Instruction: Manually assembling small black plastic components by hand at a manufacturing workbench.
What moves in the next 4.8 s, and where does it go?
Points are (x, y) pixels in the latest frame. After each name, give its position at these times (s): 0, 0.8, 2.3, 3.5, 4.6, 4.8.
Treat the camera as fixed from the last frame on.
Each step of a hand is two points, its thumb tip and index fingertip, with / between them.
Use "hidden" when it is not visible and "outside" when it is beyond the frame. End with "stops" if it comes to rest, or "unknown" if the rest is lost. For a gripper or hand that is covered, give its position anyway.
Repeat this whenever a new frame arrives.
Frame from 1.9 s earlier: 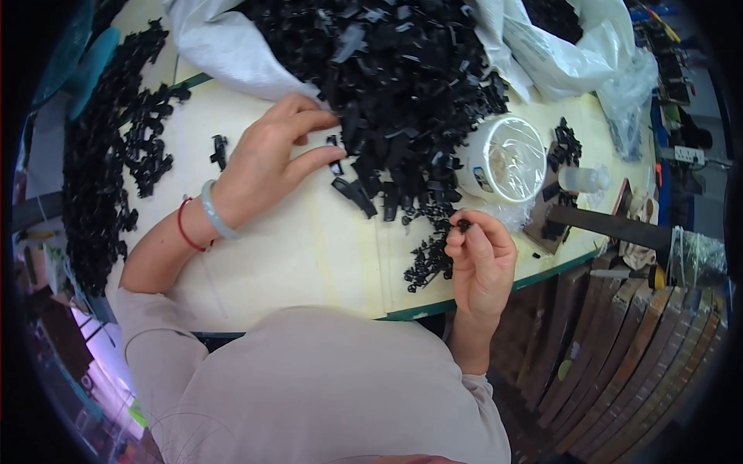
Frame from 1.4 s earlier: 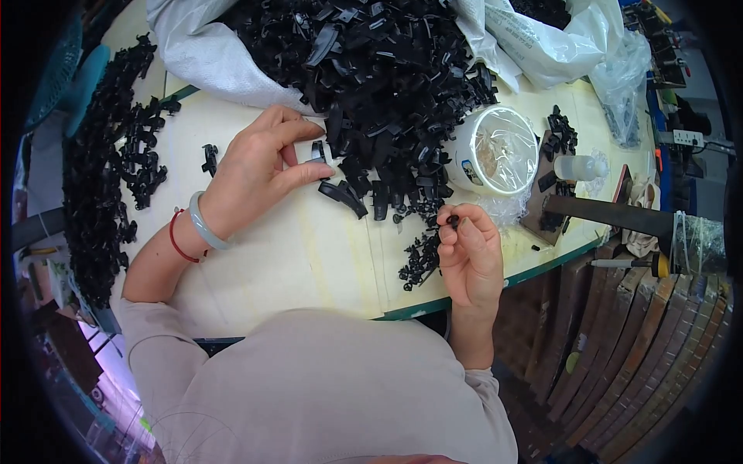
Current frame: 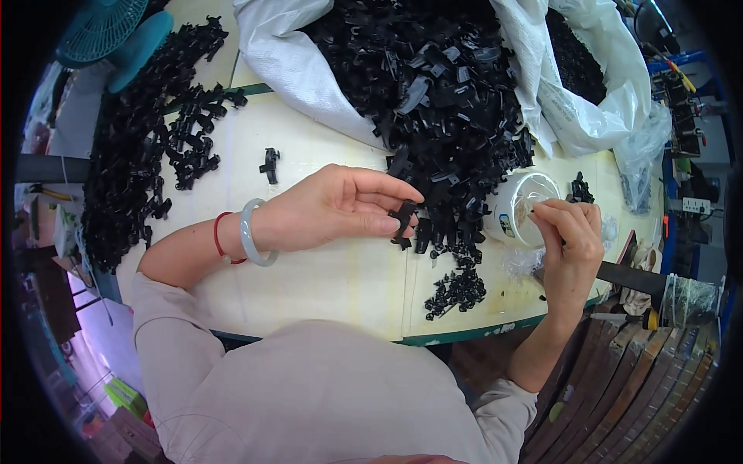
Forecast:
curved black plastic clip: (404, 223) (410, 253) (375, 246) (271, 174) stops
curved black plastic clip: (386, 225) (386, 225) (386, 225) (377, 232) (395, 254) (397, 257)
small black plastic pin: (533, 211) (430, 252) hidden hidden hidden hidden
small black plastic pin: hidden hidden hidden (484, 273) (482, 249) (420, 257)
left hand: (394, 231)/(418, 205) (402, 255)/(420, 237) (369, 248)/(382, 229) (360, 237)/(370, 231) (384, 255)/(405, 216) (389, 258)/(408, 224)
right hand: (541, 218)/(545, 210) (425, 265)/(436, 252) (415, 268)/(432, 249) (488, 281)/(486, 264) (479, 257)/(488, 245) (420, 266)/(428, 254)

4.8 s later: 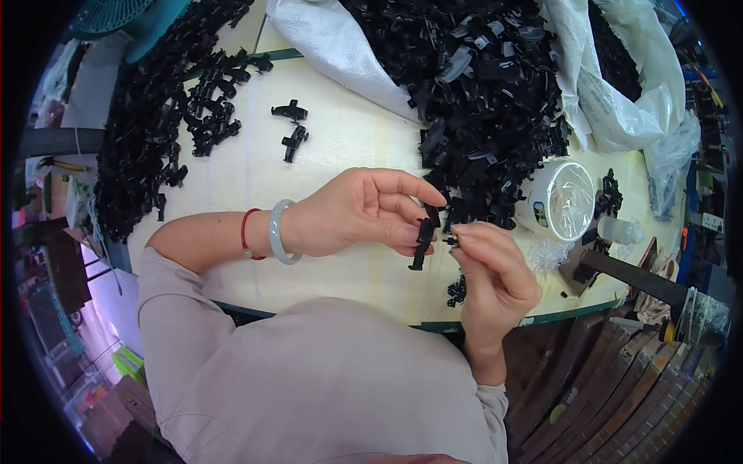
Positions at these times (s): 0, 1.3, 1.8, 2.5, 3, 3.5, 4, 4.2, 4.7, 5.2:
curved black plastic clip: (425, 238) (423, 238) (326, 177) (290, 129) stops
curved black plastic clip: (424, 210) (424, 210) (424, 210) (428, 215) (423, 236) (419, 237) (438, 234) (438, 242) stops
small black plastic pin: (450, 240) (431, 235) hidden hidden hidden hidden hidden hidden hidden hidden
small black plastic pin: hidden hidden hidden (476, 242) (508, 268) (569, 226) (560, 211) (490, 237) (459, 236) (450, 236)
left hand: (417, 238)/(439, 204) (411, 237)/(427, 209) (314, 174)/(323, 158) (404, 218)/(426, 212) (415, 241)/(424, 232) (419, 237)/(433, 236) (427, 230)/(447, 226) (430, 239)/(445, 236) stops
right hand: (449, 250)/(460, 238) (431, 248)/(438, 232) (549, 238)/(567, 222) (479, 250)/(487, 242) (506, 274)/(509, 261) (569, 238)/(581, 225) (566, 229)/(572, 209) (485, 252)/(501, 235) (459, 246)/(468, 232) (454, 246)/(465, 233)

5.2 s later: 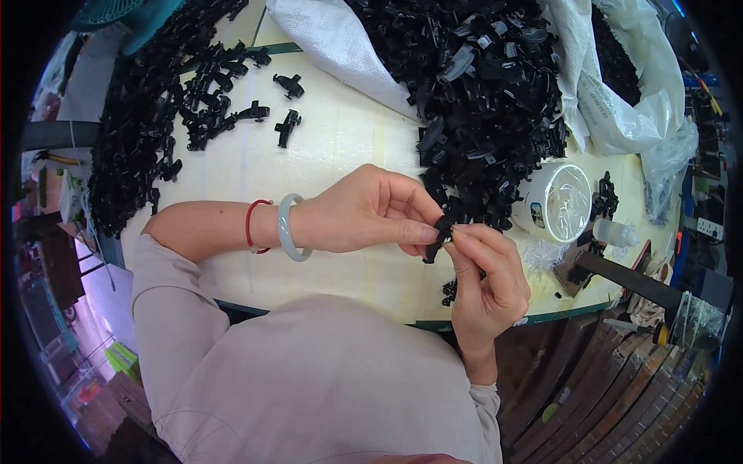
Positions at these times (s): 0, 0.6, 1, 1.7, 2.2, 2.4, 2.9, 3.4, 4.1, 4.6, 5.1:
curved black plastic clip: (438, 238) (324, 154) (311, 130) stops
curved black plastic clip: hidden (441, 187) (441, 187) (407, 206) (418, 205) (421, 206) (427, 224) (451, 251) (453, 249) (454, 245) (301, 123)
curved black plastic clip: hidden hidden hidden (421, 217) (406, 227) stops
small black plastic pin: hidden hidden (500, 245) (518, 266) (577, 215) (564, 200) (538, 250) (496, 251) (466, 240) hidden hidden
left hand: (428, 235)/(440, 230) (316, 156)/(321, 141) (357, 173)/(371, 152) (386, 221)/(405, 211) (393, 219)/(409, 202) (397, 224)/(414, 196) (409, 224)/(424, 220) (441, 248)/(461, 237) (443, 246)/(457, 240) (442, 241)/(456, 234) (286, 123)/(293, 100)
right hand: (452, 244)/(464, 231) (519, 255)/(531, 245) (507, 249)/(511, 242) (518, 273)/(525, 259) (577, 227)/(586, 218) (569, 213)/(574, 202) (531, 258)/(546, 249) (486, 259)/(500, 250) (462, 251)/(476, 238) (459, 257)/(477, 242) (487, 253)/(495, 245)

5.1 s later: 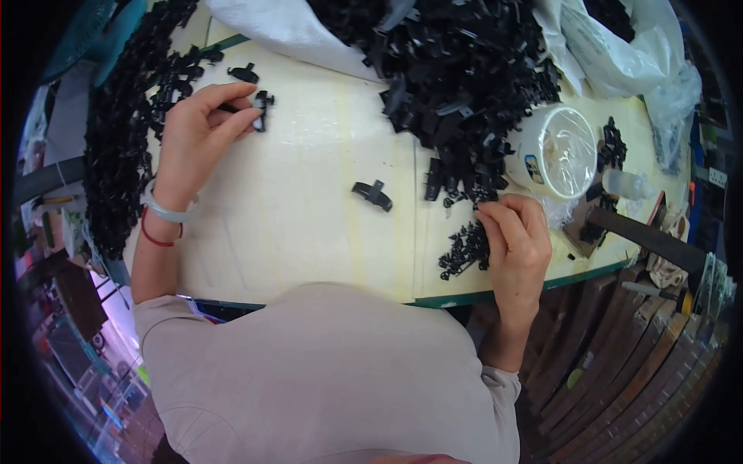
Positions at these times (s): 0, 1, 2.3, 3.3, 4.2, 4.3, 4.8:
curved black plastic clip: (373, 195) (412, 224) hidden (267, 128) stops
curved black plastic clip: (433, 180) (433, 180) (433, 180) (433, 180) (398, 185) (396, 190) (408, 192)
small black plastic pin: (476, 208) (525, 229) (454, 208) hidden hidden hidden hidden
small black plastic pin: hidden hidden hidden (484, 207) (512, 234) (515, 236) (577, 156)
left hand: (249, 114)/(252, 90) (396, 230)/(405, 220) unknown
right hand: (485, 218)/(492, 208) (518, 240)/(532, 226) (448, 225)/(464, 207) (491, 218)/(499, 209) (513, 242)/(513, 225) (515, 246)/(518, 227) (583, 179)/(589, 158)

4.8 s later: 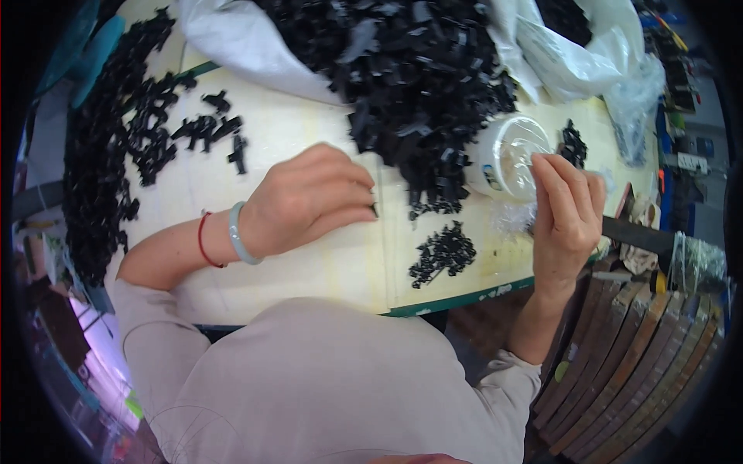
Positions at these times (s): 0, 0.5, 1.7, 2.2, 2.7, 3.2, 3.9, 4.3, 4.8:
curved black plastic clip: (374, 209) (388, 199) (396, 229) (396, 228) (278, 170) (263, 163) (241, 154) stops
curved black plastic clip: hidden hidden hidden hidden hidden hidden (363, 214) (352, 235) (352, 235)
curved black plastic clip: hidden hidden hidden hidden hidden hidden (361, 130) (345, 169) (345, 169)
small black plastic pin: (533, 160) (512, 201) (414, 223) (407, 224) hidden hidden hidden hidden hidden
small black plastic pin: hidden hidden hidden hidden (463, 227) (465, 235) (455, 232) (460, 237) (468, 246)
left hand: (363, 221)/(366, 196) (365, 221)/(371, 186) (385, 230)/(405, 215) (382, 234)/(402, 215) (269, 170)/(276, 148) (295, 99)/(298, 57) (357, 177)/(379, 144) (303, 181)/(313, 124) (274, 165)/(266, 101)
right hand: (541, 181)/(544, 161) (508, 214)/(521, 196) (413, 234)/(424, 218) (406, 233)/(413, 217) (474, 236)/(484, 221) (469, 242)/(470, 237) (453, 244)/(460, 231) (460, 246)/(465, 233) (466, 254)/(472, 242)

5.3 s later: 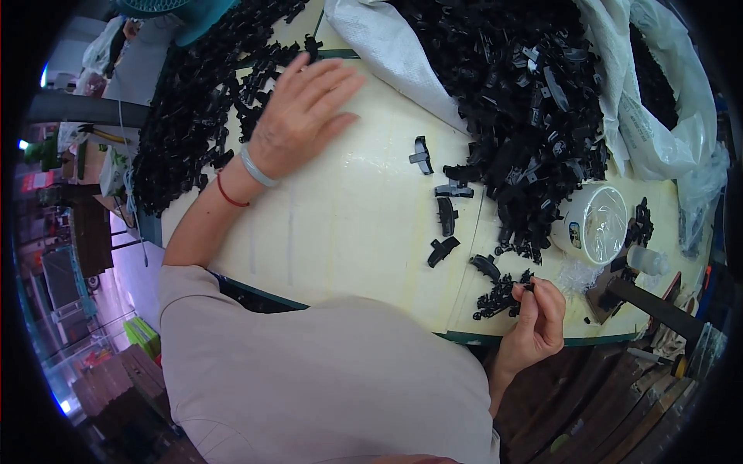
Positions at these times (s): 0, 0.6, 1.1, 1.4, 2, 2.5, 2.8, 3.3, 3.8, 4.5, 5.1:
curved black plastic clip: (348, 125) (329, 95) hidden hidden hidden hidden hidden hidden hidden hidden hidden
curved black plastic clip: (420, 154) (422, 154) (423, 153) (408, 160) (493, 228) (503, 237) (512, 256) (511, 255) (512, 258) (355, 124) (355, 124)
small black plastic pin: (528, 285) (533, 289) (534, 288) (539, 288) (601, 223) (573, 267) (541, 266) (526, 251) (519, 255) hidden hidden
small black plastic pin: hidden hidden hidden hidden hidden hidden hidden hidden hidden (522, 249) (537, 278)
left hand: (349, 115)/(361, 80) (405, 194)/(442, 143) (418, 161)/(417, 136) (405, 169)/(407, 159) (486, 236)/(528, 223) (491, 249)/(522, 236) (504, 255)/(514, 244) (502, 246)/(517, 243) (502, 254)/(516, 246) (333, 116)/(339, 97) (422, 221)/(445, 203)
right hand: (527, 294)/(536, 284) (532, 297)/(539, 288) (530, 297)/(539, 289) (531, 296)/(546, 287) (603, 239)/(609, 227) (569, 274)/(581, 265) (534, 275)/(551, 265) (521, 259)/(538, 251) (516, 258)/(534, 249) (526, 264)/(533, 256) (542, 286)/(548, 266)

